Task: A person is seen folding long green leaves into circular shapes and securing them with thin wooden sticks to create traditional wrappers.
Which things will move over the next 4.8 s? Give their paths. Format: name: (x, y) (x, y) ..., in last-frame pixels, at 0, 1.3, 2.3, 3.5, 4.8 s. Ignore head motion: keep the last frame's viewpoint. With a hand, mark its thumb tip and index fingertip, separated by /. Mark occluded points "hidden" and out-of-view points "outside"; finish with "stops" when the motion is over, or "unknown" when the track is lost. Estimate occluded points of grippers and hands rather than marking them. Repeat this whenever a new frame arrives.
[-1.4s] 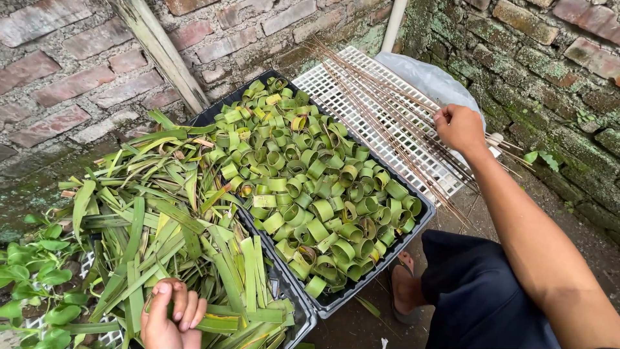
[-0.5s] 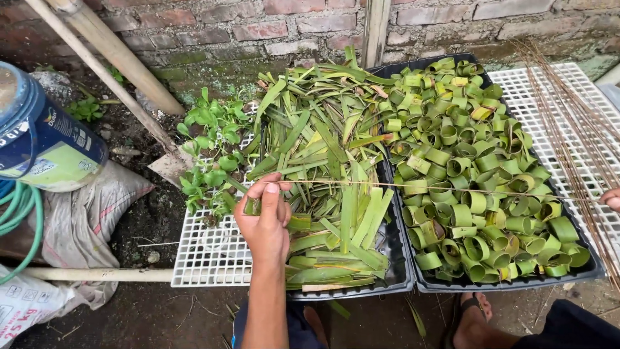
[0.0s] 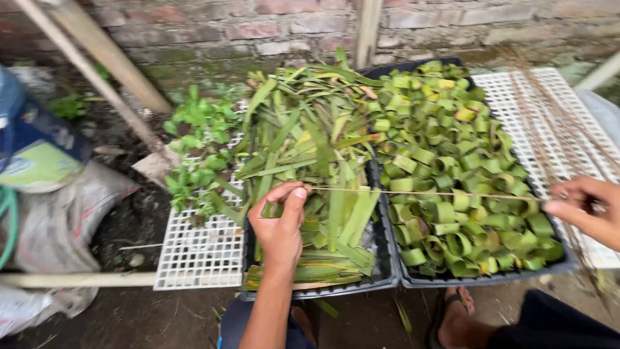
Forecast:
thin wooden stick: (446, 194) (397, 195) (410, 174) stops
bunch of green leaf strips: (291, 221) (283, 235) (334, 212) (339, 210) (337, 202)
green leaf strip: hidden hidden hidden (389, 198) (365, 206)
left hand: (297, 189)/(298, 186) (280, 206)/(289, 203) (306, 191)/(331, 164) (340, 188)/(351, 186) (363, 196)/(356, 205)
right hand: (537, 201)/(540, 184) (412, 188)/(390, 194) (347, 244)/(358, 221) (420, 163)/(428, 157) (381, 238)/(375, 233)

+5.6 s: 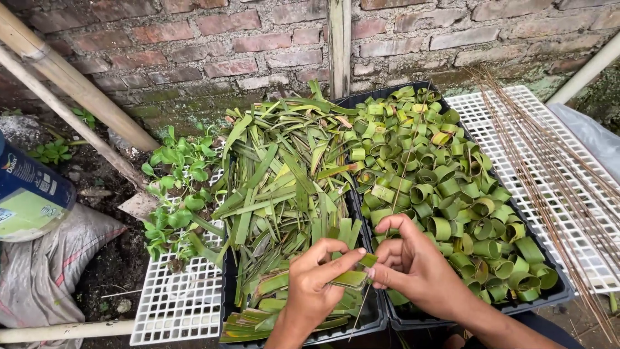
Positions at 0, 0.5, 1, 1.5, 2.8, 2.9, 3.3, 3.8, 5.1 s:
thin wooden stick: (392, 210) (392, 210) (392, 210) (392, 210) (392, 210) (392, 210) (465, 277) (490, 271) (484, 278)
bunch of green leaf strips: (341, 277) (357, 310) (332, 285) (335, 289) (293, 282) (293, 281) (301, 281) (320, 291) (314, 277)
green leaf strip: (366, 262) (385, 291) (380, 268) (368, 262) (321, 248) (321, 249) (329, 249) (347, 260) (351, 251)
left hand: (339, 264)/(361, 248) (343, 283)/(380, 279) (366, 278)/(367, 266) (372, 279)/(372, 281) (323, 261)/(329, 270) (323, 260)/(321, 292) (333, 260)/(339, 287) (355, 272)/(353, 300) (347, 261)/(345, 250)
right hand: (367, 272)/(374, 238) (403, 281)/(386, 253) (388, 281)/(401, 261) (378, 280)/(379, 264) (365, 323)/(352, 296) (365, 330)/(359, 322) (384, 299)/(369, 293) (372, 275)/(370, 271) (367, 265)/(368, 263)

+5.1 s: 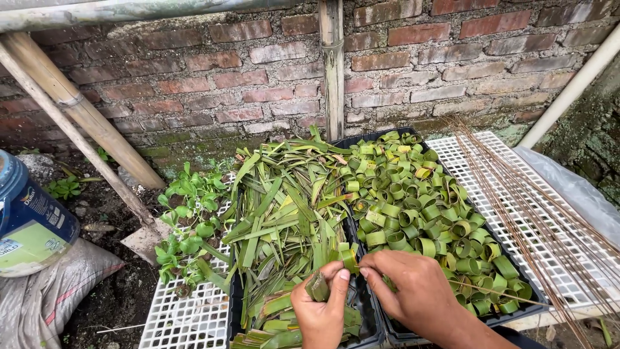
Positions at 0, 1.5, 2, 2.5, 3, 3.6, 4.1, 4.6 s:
thin wooden stick: (465, 286) (452, 270) (457, 275) (461, 277) (450, 239) (454, 225) (418, 240) (392, 238)
bunch of green leaf strips: (318, 288) (320, 287) (328, 287) (320, 279) (287, 266) (353, 268) (311, 265) (325, 279)
green leaf strip: (350, 262) (355, 278) (357, 273) (339, 267) (315, 258) (376, 263) hidden hidden
left hand: (347, 272)/(345, 264) (349, 281)/(354, 293) (358, 285)/(338, 313) (340, 276)/(344, 284) (317, 267)/(318, 271) (377, 276)/(376, 262) (339, 265)/(342, 252) (349, 273)/(355, 260)
right hand: (364, 271)/(365, 270) (366, 283)/(360, 278) (366, 285)/(363, 280) (373, 282)/(369, 273) (407, 259)/(389, 261) (432, 244)/(415, 239) (414, 256)/(391, 260) (410, 286)/(384, 289)

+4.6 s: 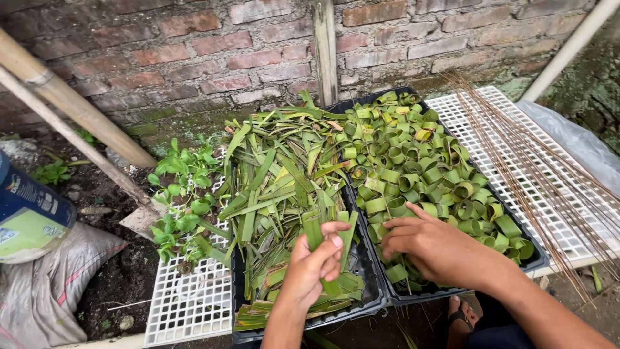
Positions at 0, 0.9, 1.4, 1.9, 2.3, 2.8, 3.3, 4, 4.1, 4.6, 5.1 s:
thin wooden stick: (387, 206) (388, 203) (388, 203) (388, 203) (388, 203) (388, 203) (388, 203) (388, 203) (388, 203) (388, 203) (441, 253)
bunch of green leaf strips: (321, 250) (359, 274) (314, 246) (303, 246) (306, 251) (318, 262) (342, 281) (321, 257) (326, 258) (298, 255) (314, 262)
green leaf strip: hidden (360, 243) (376, 206) (340, 246) (340, 237) (349, 250) (358, 250) (351, 235) (349, 235) (319, 229) (337, 232)
left hand: (345, 242)/(351, 229) (364, 240)/(386, 250) (323, 223)/(339, 230) (334, 237)/(329, 225) (339, 243)/(335, 237) (336, 244)/(344, 235) (342, 266)/(352, 242) (351, 248)/(355, 243) (353, 248)/(348, 243) (324, 237)/(331, 237) (341, 243)/(350, 235)
right hand: (407, 251)/(381, 256) (369, 235)/(365, 203) (413, 195)/(412, 176) (353, 281)/(348, 271) (355, 263)/(347, 250) (354, 254)/(358, 230) (365, 254)/(365, 231) (362, 247)/(370, 237) (361, 246)/(365, 237) (407, 266)/(385, 273) (375, 250)/(362, 237)

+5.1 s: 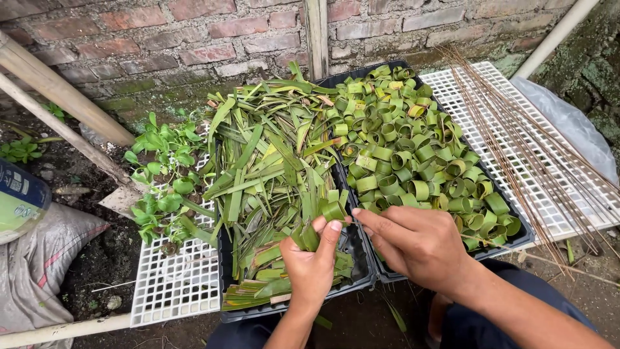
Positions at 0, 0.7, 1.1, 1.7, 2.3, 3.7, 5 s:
thin wooden stick: (446, 233) (455, 235) (452, 235) (449, 236) (447, 224) (460, 216) (489, 198)
bunch of green leaf strips: (308, 240) (328, 258) (333, 263) (328, 254) (315, 237) (336, 254) (332, 240)
green leaf strip: (332, 210) (340, 217) (348, 221) (348, 217) (350, 228) (358, 228) (349, 216)
left hand: (336, 222)/(346, 213) (347, 230)/(343, 215) (347, 234)/(348, 222) (350, 232)/(347, 218) (345, 232)/(342, 254) (363, 242)/(362, 230) (354, 223)/(355, 220)
right hand: (371, 228)/(358, 216) (365, 233)/(363, 228) (365, 234)/(364, 231) (362, 231)/(362, 225) (360, 236)/(355, 225) (368, 235)/(373, 234) (381, 215)/(396, 223)

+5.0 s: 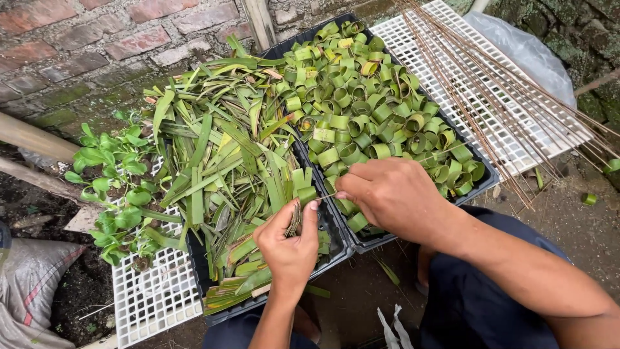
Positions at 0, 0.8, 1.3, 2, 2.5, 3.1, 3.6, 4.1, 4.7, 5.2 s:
thin wooden stick: (431, 157) (612, 81) outside (329, 122) stops
bunch of green leaf strips: (294, 225) (352, 139) (363, 149) (255, 210) (324, 222) (314, 224) (310, 219) (277, 207) (269, 209) (259, 211)
green leaf strip: (307, 196) (382, 126) hidden hidden hidden hidden hidden hidden hidden hidden
green leaf strip: hidden hidden hidden hidden hidden (312, 193) (318, 202) (330, 188) (295, 198) (296, 203)
left hand: (313, 203)/(315, 199) (392, 135)/(394, 134) (386, 153)/(386, 138) (279, 196)/(283, 192) (354, 218)/(339, 225) (313, 192)/(333, 205) (324, 198)/(338, 193) (287, 183)/(299, 191) (287, 193)/(287, 196) (292, 196)/(284, 185)
right hand: (338, 189)/(356, 194) (441, 118)/(455, 123) (457, 110)/(445, 111) (369, 202)/(348, 219) (321, 209)/(324, 187) (318, 193)/(313, 170) (319, 193)/(314, 187) (348, 151)/(343, 139) (328, 209)/(299, 214) (314, 226)/(296, 212)

